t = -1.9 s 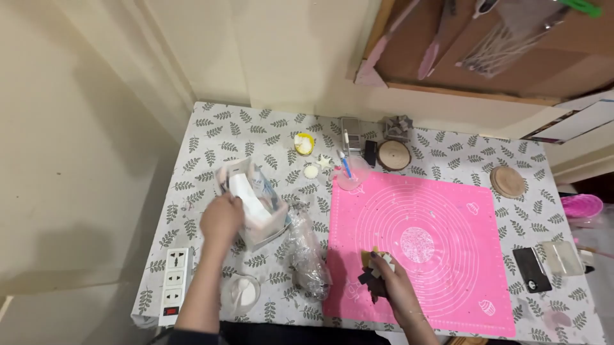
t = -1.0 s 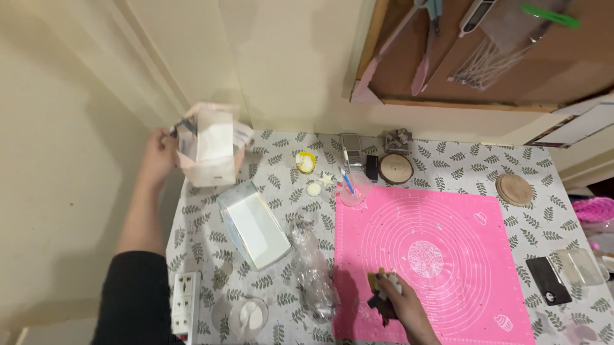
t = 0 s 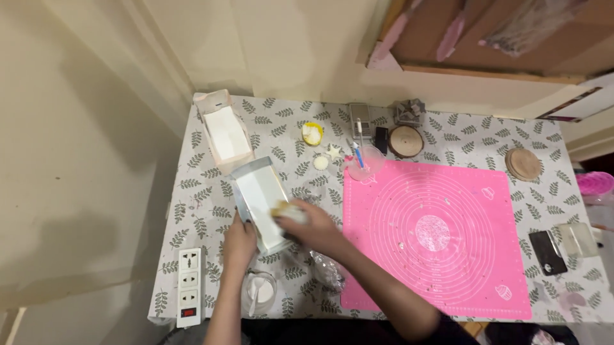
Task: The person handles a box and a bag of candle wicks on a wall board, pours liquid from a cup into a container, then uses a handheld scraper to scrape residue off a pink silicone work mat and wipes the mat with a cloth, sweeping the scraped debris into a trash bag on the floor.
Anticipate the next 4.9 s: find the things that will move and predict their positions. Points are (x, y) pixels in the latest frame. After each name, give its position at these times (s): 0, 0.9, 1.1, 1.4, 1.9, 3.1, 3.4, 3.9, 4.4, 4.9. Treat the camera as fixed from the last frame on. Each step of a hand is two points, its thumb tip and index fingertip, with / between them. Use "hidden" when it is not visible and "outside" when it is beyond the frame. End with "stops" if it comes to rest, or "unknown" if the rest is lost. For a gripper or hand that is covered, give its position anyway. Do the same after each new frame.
blue cardboard box with white interior: (263, 204) (266, 208) (266, 208) (260, 217) (264, 209) (258, 206) (240, 214) (233, 212) (232, 212) (237, 213)
bunch of small cookie cutters: (286, 215) (244, 253) stops
yellow round cutter with white wax: (312, 133) (309, 134) (314, 134) (269, 179) (237, 226) stops
white wax star: (334, 151) (334, 151) (334, 151) (334, 151) (334, 151) (334, 151) (299, 149) (280, 159) (270, 167) (265, 230)
white wax disc: (320, 162) (320, 162) (320, 162) (320, 162) (320, 162) (320, 162) (320, 162) (280, 165) (280, 171) (241, 228)
long crinkled plastic bag of metal pieces: (326, 268) (326, 268) (326, 268) (326, 268) (326, 268) (326, 268) (326, 268) (326, 268) (326, 268) (317, 222)
left hand: (248, 223)/(243, 208) (239, 213)/(235, 202) (229, 230)/(227, 220) (234, 239)/(226, 227) (232, 240)/(229, 234) (226, 241)/(227, 232) (200, 251)/(205, 240) (200, 249)/(203, 239) (201, 247)/(203, 237) (208, 247)/(208, 236)
right hand: (279, 221)/(278, 215) (303, 146)/(309, 123) (312, 143)/(314, 123) (261, 187)/(260, 169) (292, 153)/(298, 143) (287, 166)/(287, 152) (301, 164)/(302, 140) (277, 165)/(279, 150) (263, 178)/(267, 160) (305, 238)/(320, 203)

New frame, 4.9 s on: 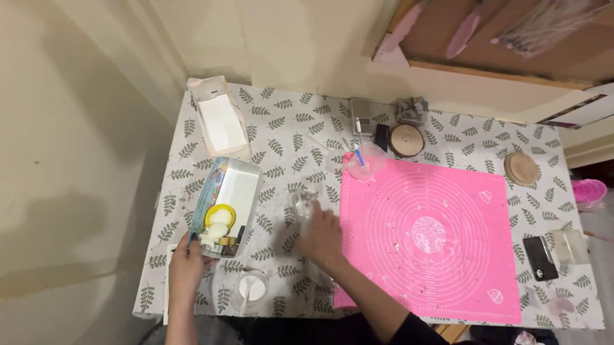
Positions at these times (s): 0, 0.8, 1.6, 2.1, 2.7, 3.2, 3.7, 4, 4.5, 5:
blue cardboard box with white interior: (227, 207) (218, 205) (220, 216) (240, 201) (254, 200) (262, 202) (262, 195) (257, 197) (252, 197) (249, 202)
long crinkled plastic bag of metal pieces: (311, 220) (242, 153) (244, 153) (230, 138) (233, 141) (242, 142) stops
small silver pocket scale: (361, 115) (361, 115) (354, 112) (376, 103) (271, 168) (309, 160) stops
wood slice with dark bark edge: (406, 140) (406, 140) (406, 140) (406, 140) (406, 140) (403, 142) (416, 140) (308, 179) (274, 197) (274, 197)
small black rectangular case: (382, 136) (382, 136) (382, 136) (382, 136) (382, 136) (382, 136) (382, 136) (382, 136) (382, 136) (397, 133)
left hand: (195, 242)/(195, 229) (188, 236)/(190, 224) (246, 184)/(198, 163) (232, 158)/(216, 169) (236, 166)/(223, 171) (247, 190)/(216, 178) (235, 210)/(209, 200) (240, 208)/(227, 200) (239, 213)/(224, 210) (239, 205)/(212, 194)
right hand: (297, 236)/(315, 200) (223, 193)/(218, 190) (343, 130)/(366, 113) (373, 123)/(379, 121) (268, 191)/(272, 185) (395, 152)/(426, 135) (426, 134)/(436, 135) (338, 158)/(322, 159) (396, 168)/(403, 173) (400, 137)/(392, 153)

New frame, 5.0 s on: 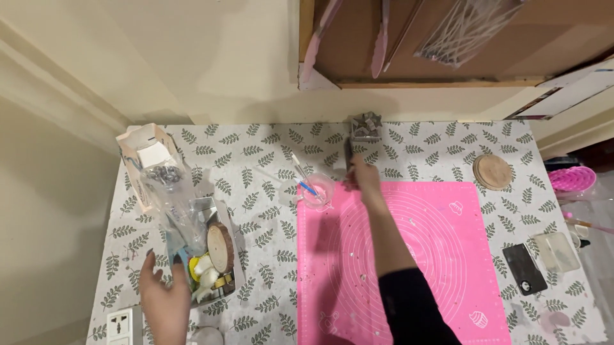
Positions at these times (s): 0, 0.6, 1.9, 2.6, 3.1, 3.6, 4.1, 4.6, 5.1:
small black rectangular case: (348, 153) (378, 177) (368, 173) (197, 241) (197, 234) (197, 234) (197, 234) (197, 234) hidden
clear tub of metal cookie cutters: (366, 127) (366, 127) (366, 127) (361, 127) (366, 127) (369, 162) (198, 256) (198, 259) hidden
left hand: (177, 264)/(149, 255) (175, 262)/(151, 255) (175, 271)/(147, 262) (207, 254)/(180, 235) (193, 271)/(163, 257) (204, 262)/(177, 244) (156, 270)/(164, 253) (180, 258)/(148, 250) unknown
right hand: (353, 156)/(350, 173) (370, 180)/(371, 189) (369, 189)/(365, 191) (351, 144)/(375, 125) (351, 131)/(379, 119) (358, 169)/(384, 148) (208, 277)/(187, 232) (352, 134)/(360, 128) (369, 132)/(370, 132)

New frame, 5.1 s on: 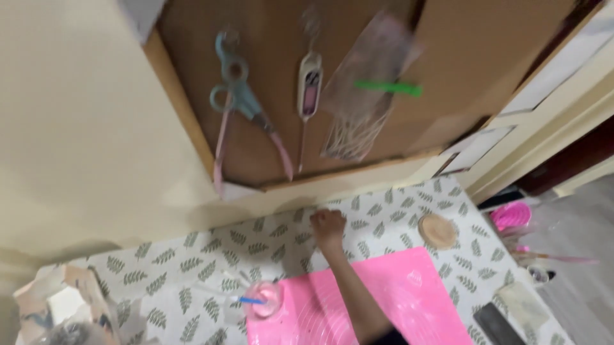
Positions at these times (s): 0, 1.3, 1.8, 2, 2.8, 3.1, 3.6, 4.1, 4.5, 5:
single candle wick: hidden (451, 90) (412, 146) (406, 143) (379, 209) (426, 68) (377, 75) (381, 73) hidden hidden
green bag clip: (389, 87) (389, 87) (405, 82) (411, 78) (433, 269) stops
zip bag of candle wicks: (366, 94) (335, 94) (336, 92) (333, 93) (347, 96) (351, 92) (342, 92) (340, 85) (350, 95) (346, 88)
right hand: (315, 215)/(316, 213) (478, 88)/(477, 83) (409, 94)/(402, 91) (410, 91)/(405, 88) (378, 208)/(377, 208) (443, 83)/(440, 82) (398, 65)/(390, 69) (394, 62)/(398, 51) (418, 67)/(419, 56) (389, 88)/(386, 73)

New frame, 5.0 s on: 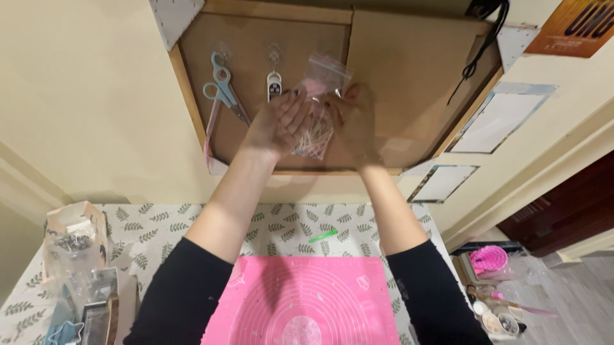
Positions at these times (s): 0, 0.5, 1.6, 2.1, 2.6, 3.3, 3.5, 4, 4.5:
green bag clip: (324, 236) (324, 235) (310, 259) (152, 315) outside (201, 307) (252, 266) (353, 121) (330, 101)
left hand: (285, 95)/(294, 97) (301, 121)/(312, 121) outside outside outside (183, 313)/(195, 299) (229, 268)/(237, 258) (247, 297)/(224, 246) outside/(97, 335)
right hand: (334, 108)/(332, 97) (339, 236)/(328, 220) (312, 274)/(312, 270) (174, 322)/(173, 314) outside (226, 302)/(217, 300) (284, 263)/(274, 263) (380, 125)/(371, 123) (360, 132)/(366, 127)

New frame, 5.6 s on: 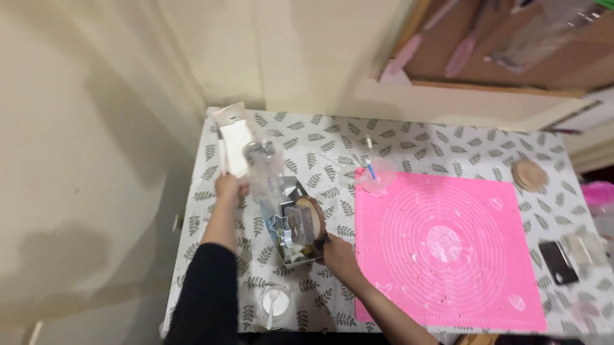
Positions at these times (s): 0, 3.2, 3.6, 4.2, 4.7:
pale pink cardboard box lid: (235, 144) (460, 302) (465, 295) stops
blue cardboard box with white interior: (295, 222) (481, 331) (480, 322) stops
left hand: (232, 174)/(230, 169) (467, 321)/(465, 303) outside/(492, 333) unknown
right hand: (328, 242)/(320, 245) outside outside outside outside

